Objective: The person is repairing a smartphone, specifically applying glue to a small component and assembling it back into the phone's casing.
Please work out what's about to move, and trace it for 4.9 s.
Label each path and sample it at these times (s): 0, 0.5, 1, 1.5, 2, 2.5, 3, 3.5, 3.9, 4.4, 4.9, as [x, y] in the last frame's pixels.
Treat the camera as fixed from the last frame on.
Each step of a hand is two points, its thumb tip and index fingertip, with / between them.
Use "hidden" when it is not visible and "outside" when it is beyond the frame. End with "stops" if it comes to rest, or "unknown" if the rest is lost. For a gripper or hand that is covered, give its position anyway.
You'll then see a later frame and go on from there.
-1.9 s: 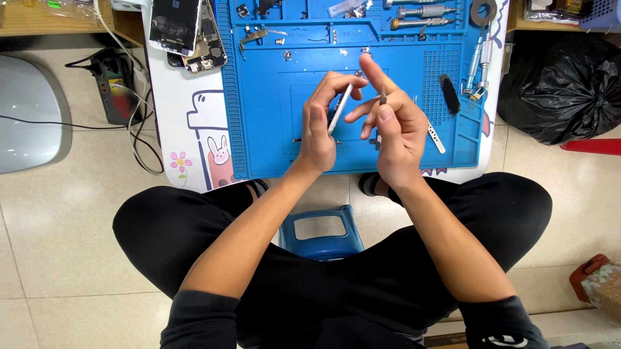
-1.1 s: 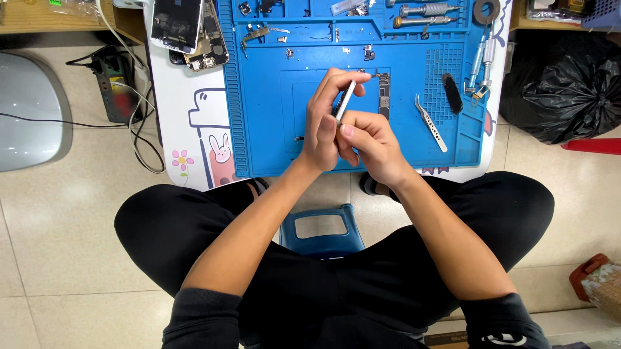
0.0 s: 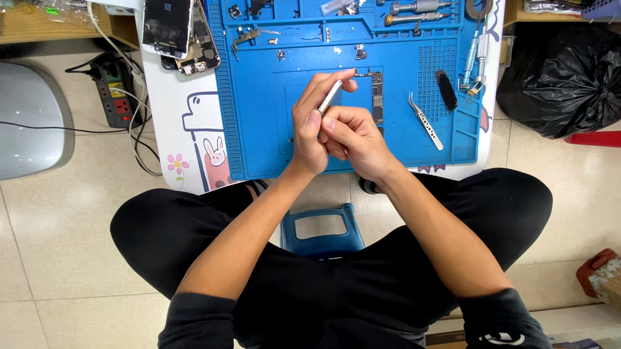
gold iPhone back casing: [331, 99] [331, 98] [329, 97] [329, 97] [327, 100] [328, 98] [328, 96] [328, 102] [326, 99] [317, 97] [325, 119]
small metal blade: [321, 115] hidden hidden hidden [318, 112] [324, 111] [330, 109] [338, 107] [327, 137] [367, 110] [346, 147]
left hand: [317, 112]/[353, 71] [319, 108]/[355, 76] [317, 109]/[352, 72] [319, 106]/[352, 79] [306, 107]/[351, 72] [315, 105]/[352, 75] [318, 107]/[353, 75] [301, 103]/[355, 74] [300, 92]/[350, 75] [286, 78]/[335, 66] [293, 75]/[348, 79]
right hand: [325, 119]/[323, 140] [326, 114]/[323, 136] [325, 116]/[322, 138] [328, 114]/[325, 136] [324, 117]/[322, 139] [326, 113]/[325, 135] [330, 108]/[322, 130] [347, 111]/[341, 134] [335, 138]/[328, 152] [377, 115]/[365, 127] [352, 150]/[351, 148]

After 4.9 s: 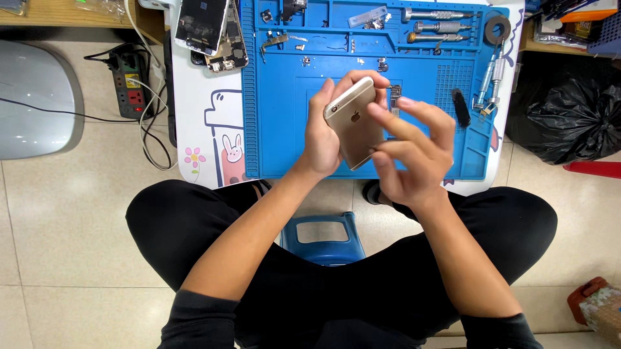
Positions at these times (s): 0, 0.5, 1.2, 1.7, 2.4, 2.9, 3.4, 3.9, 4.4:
gold iPhone back casing: [356, 123] [351, 103] [359, 112] [361, 112] [370, 117] [372, 116] [372, 117] [370, 120] [367, 120]
small metal blade: [374, 151] [409, 114] [375, 138] [383, 133] [377, 130] [384, 129] [383, 129] [377, 133] [375, 131]
left hand: [331, 78]/[382, 87] [353, 86]/[373, 86] [361, 96]/[373, 97] [360, 86]/[386, 85] [368, 92]/[381, 108] [389, 144]/[395, 100] [376, 153]/[395, 89] [371, 132]/[386, 99] [369, 130]/[376, 108]
right hand: [381, 155]/[376, 153] [420, 118]/[406, 133] [385, 136]/[377, 156] [392, 132]/[387, 150] [384, 128]/[384, 146] [392, 128]/[388, 149] [391, 127]/[386, 144] [384, 131]/[379, 148] [382, 131]/[378, 149]

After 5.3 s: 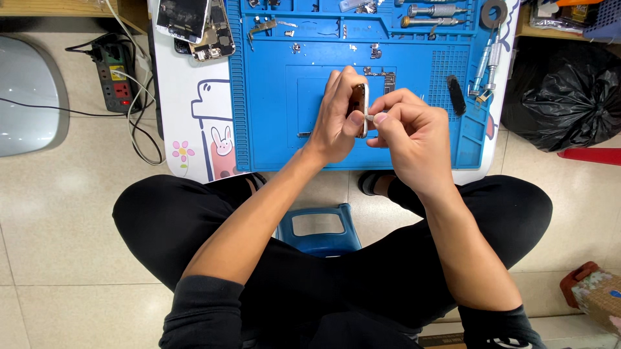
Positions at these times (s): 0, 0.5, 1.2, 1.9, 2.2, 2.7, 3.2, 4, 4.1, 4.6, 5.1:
gold iPhone back casing: [360, 109] [359, 111] [359, 110] [372, 109] [370, 113] [355, 111] [348, 101] [361, 110] [361, 108] [383, 100] [377, 100]
small metal blade: [369, 118] [367, 107] [365, 104] [399, 134] [405, 100] [379, 132] [380, 137] [365, 115] [362, 115] [367, 106] [367, 106]
left hand: [359, 116]/[367, 101] [356, 107]/[363, 104] [354, 113]/[363, 106] [367, 90]/[365, 109] [371, 92]/[370, 113] [358, 84]/[358, 101] [349, 80]/[358, 100] [329, 112]/[390, 98] [338, 125]/[396, 89] [353, 107]/[410, 74] [369, 107]/[406, 73]
right hand: [378, 116]/[376, 140] [378, 105]/[374, 132] [376, 100]/[372, 129] [417, 129]/[402, 144] [417, 102]/[404, 119] [394, 134]/[381, 147] [397, 139]/[382, 155] [373, 118]/[360, 135] [371, 119]/[359, 138] [376, 111]/[362, 131] [375, 112]/[362, 137]

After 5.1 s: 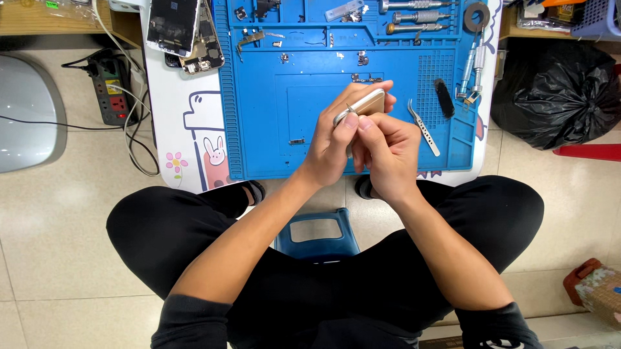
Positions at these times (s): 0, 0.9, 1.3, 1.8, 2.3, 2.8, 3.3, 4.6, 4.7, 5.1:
gold iPhone back casing: [362, 109] [363, 107] [361, 106] [361, 106] [361, 106] [356, 107] [355, 106] [344, 115] [338, 112] [318, 95]
small metal blade: [354, 113] [352, 113] [351, 113] [349, 113] [355, 109] [358, 104] [356, 104] hidden hidden [411, 80]
left hand: [354, 115]/[389, 81] [354, 119]/[388, 80] [354, 118]/[387, 77] [354, 116]/[386, 77] [357, 113]/[388, 81] [359, 109]/[385, 83] [357, 108]/[382, 80] [362, 98]/[373, 83] [357, 93]/[365, 79] [290, 55]/[310, 23]
right hand: [362, 119]/[351, 144] [363, 116]/[352, 141] [362, 118]/[352, 143] [360, 119]/[349, 142] [367, 113]/[356, 138] [371, 109]/[360, 136] [367, 110]/[359, 137] [372, 102]/[360, 127] [369, 106]/[356, 127] [422, 89]/[409, 85]

